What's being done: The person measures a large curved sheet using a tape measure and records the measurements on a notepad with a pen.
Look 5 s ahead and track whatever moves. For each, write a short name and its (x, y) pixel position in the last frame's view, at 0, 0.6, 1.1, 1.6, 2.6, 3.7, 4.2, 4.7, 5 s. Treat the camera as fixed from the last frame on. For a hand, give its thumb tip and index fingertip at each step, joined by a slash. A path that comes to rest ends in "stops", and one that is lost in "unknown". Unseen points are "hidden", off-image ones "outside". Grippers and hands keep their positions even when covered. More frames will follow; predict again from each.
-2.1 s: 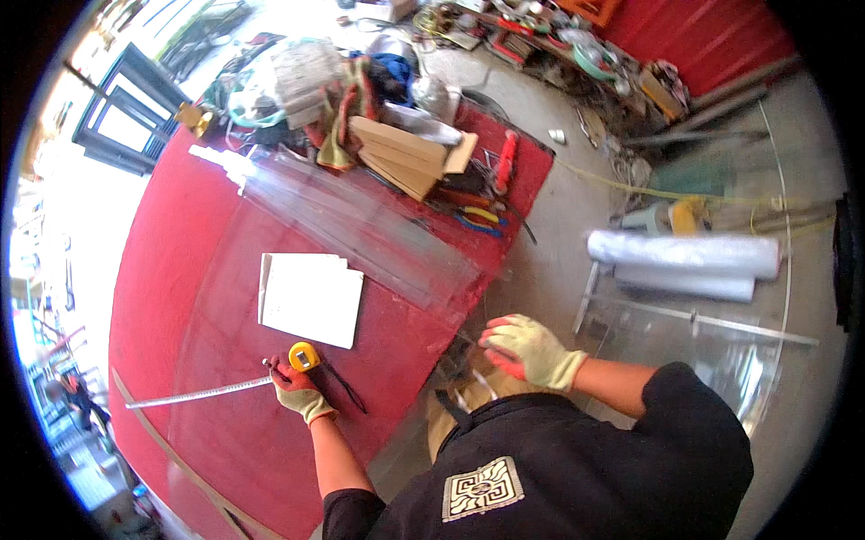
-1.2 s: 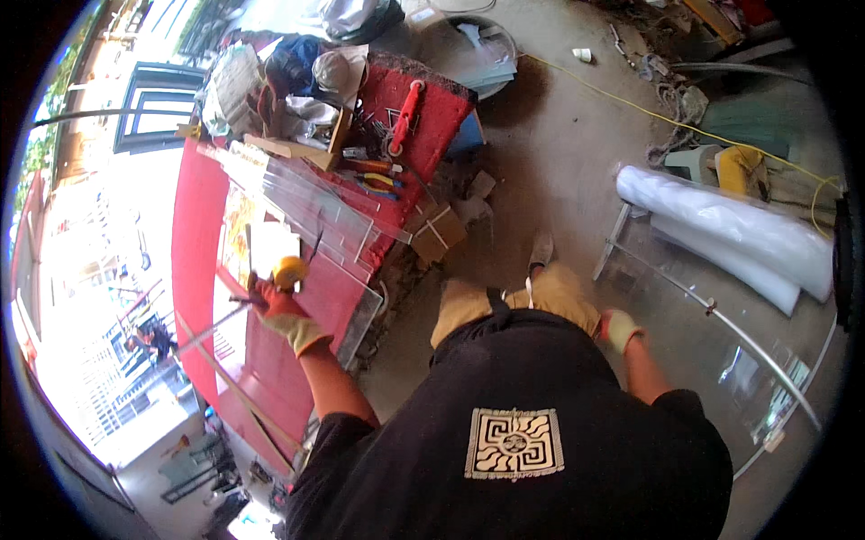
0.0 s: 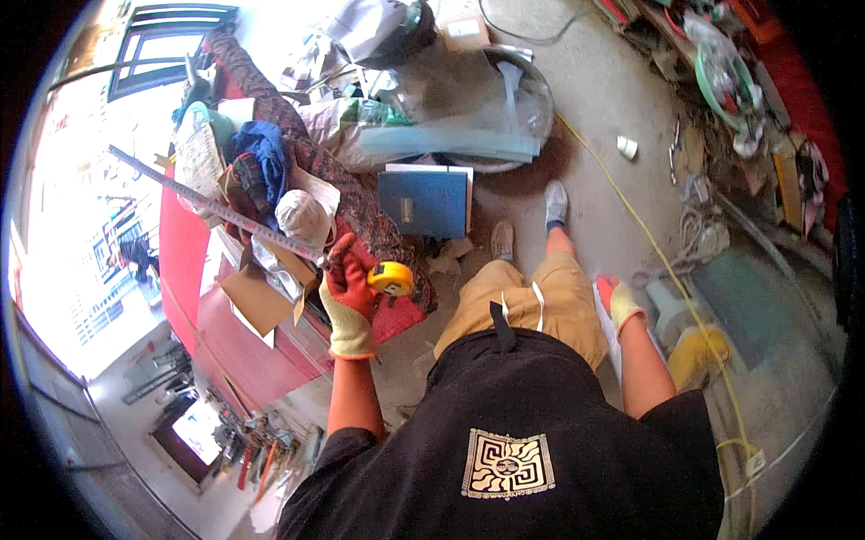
yellow tape measure: (391, 279) (454, 267) (450, 266) (490, 176) (521, 15) outside outside outside outside
left hand: (352, 260)/(351, 239) (419, 248)/(414, 221) (417, 248)/(415, 222) (461, 156)/(457, 127) (478, 8)/(477, 11) outside outside outside outside
right hand: (599, 278)/(600, 277) (658, 194)/(659, 194) (636, 227)/(637, 228) (673, 171)/(671, 175) outside outside outside (331, 33)/(331, 38) (346, 57)/(345, 64)

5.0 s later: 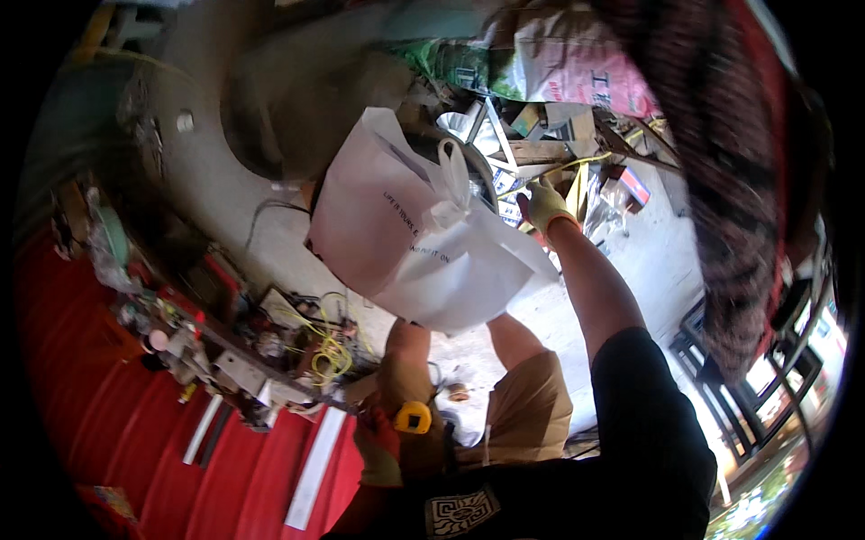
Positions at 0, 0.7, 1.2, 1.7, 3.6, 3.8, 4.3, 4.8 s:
yellow tape measure: (412, 418) (412, 422) (390, 367) (323, 388) (353, 432) (326, 439) (227, 457) (148, 393)
dark metal triangle square: (489, 132) (497, 133) (591, 338) (697, 413) hidden hidden hidden hidden
left hand: (377, 409)/(375, 395) (376, 414)/(375, 401) (352, 358)/(358, 351) (294, 390)/(287, 375) (315, 432)/(315, 419) (290, 438)/(289, 425) (200, 455)/(198, 441) (126, 389)/(130, 373)
right hand: (521, 198)/(529, 188) (495, 166)/(496, 158) (579, 364)/(581, 349) (693, 429)/(688, 374) (736, 433)/(730, 400) (408, 527)/(416, 497) (420, 332)/(432, 323) (391, 327)/(405, 332)

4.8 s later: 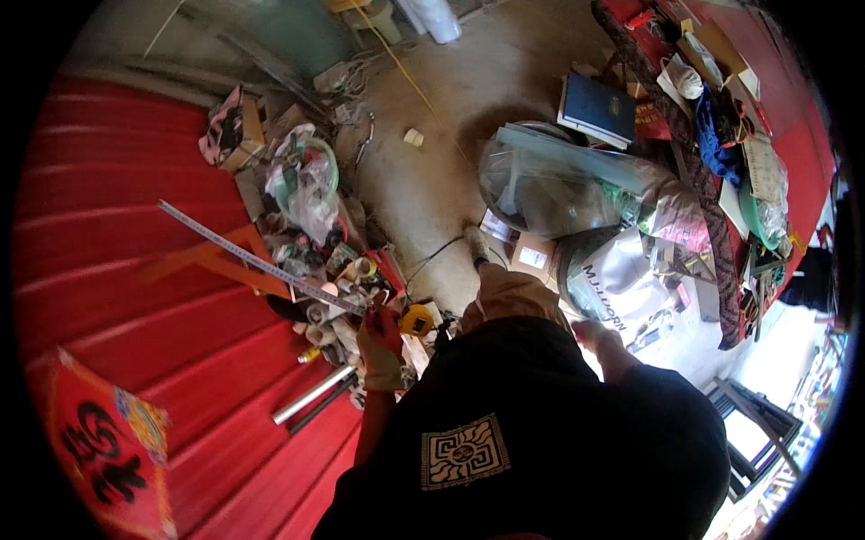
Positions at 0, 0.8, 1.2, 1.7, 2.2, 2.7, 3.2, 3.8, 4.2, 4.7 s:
yellow tape measure: (416, 320) (325, 180) (334, 62) outside outside outside outside outside (707, 10) (721, 33)
left hand: (379, 309)/(382, 299) (301, 167)/(304, 161) (327, 51)/(334, 39) outside outside outside outside outside (721, 18)/(722, 24) (735, 44)/(736, 49)
right hand: (573, 331)/(576, 337) (538, 242)/(541, 237) (464, 168)/(467, 167) (524, 33)/(526, 43) (520, 79)/(521, 93) (551, 26)/(545, 33) outside (704, 22)/(705, 34) (743, 89)/(752, 102) (746, 94)/(748, 101)

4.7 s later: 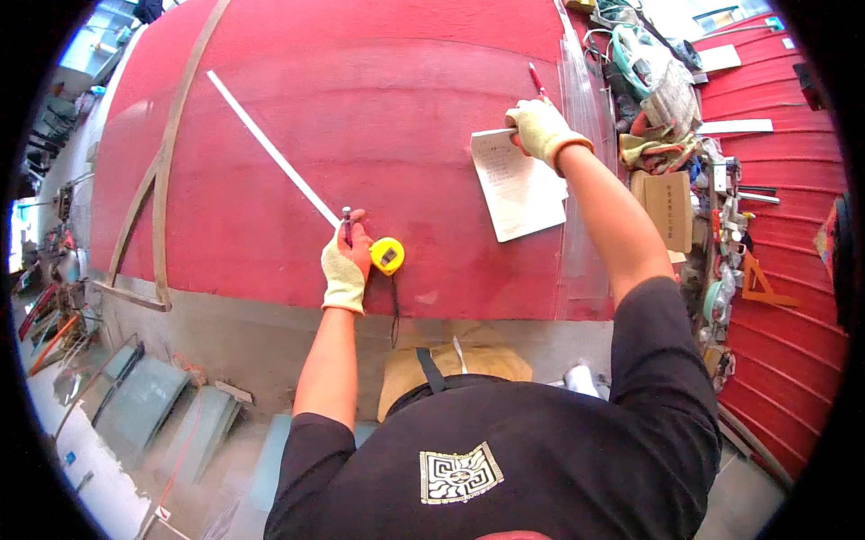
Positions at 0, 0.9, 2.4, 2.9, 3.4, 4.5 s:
white notepad: (518, 184) (490, 199) stops
red pen: (537, 81) (537, 81) (540, 204) (518, 206) (515, 203) (529, 194)
right hand: (522, 136)/(516, 127) (528, 136)/(521, 116) (531, 189)/(514, 189) (498, 195)/(490, 195) (488, 194)/(486, 199) (523, 208)/(516, 192)

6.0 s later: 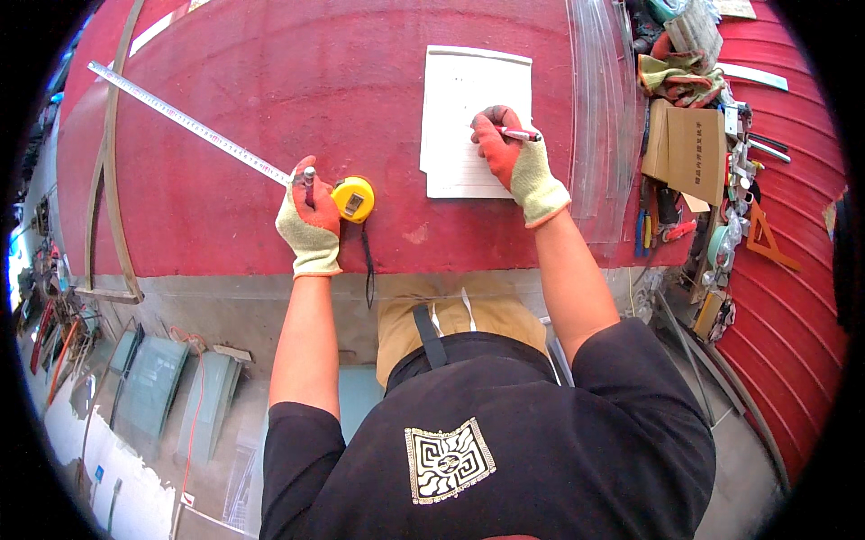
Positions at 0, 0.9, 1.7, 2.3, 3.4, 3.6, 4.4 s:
red pen: (510, 132) (525, 122) (526, 106) stops
right hand: (476, 122)/(477, 124) (502, 106)/(496, 111) (504, 88)/(498, 95) stops

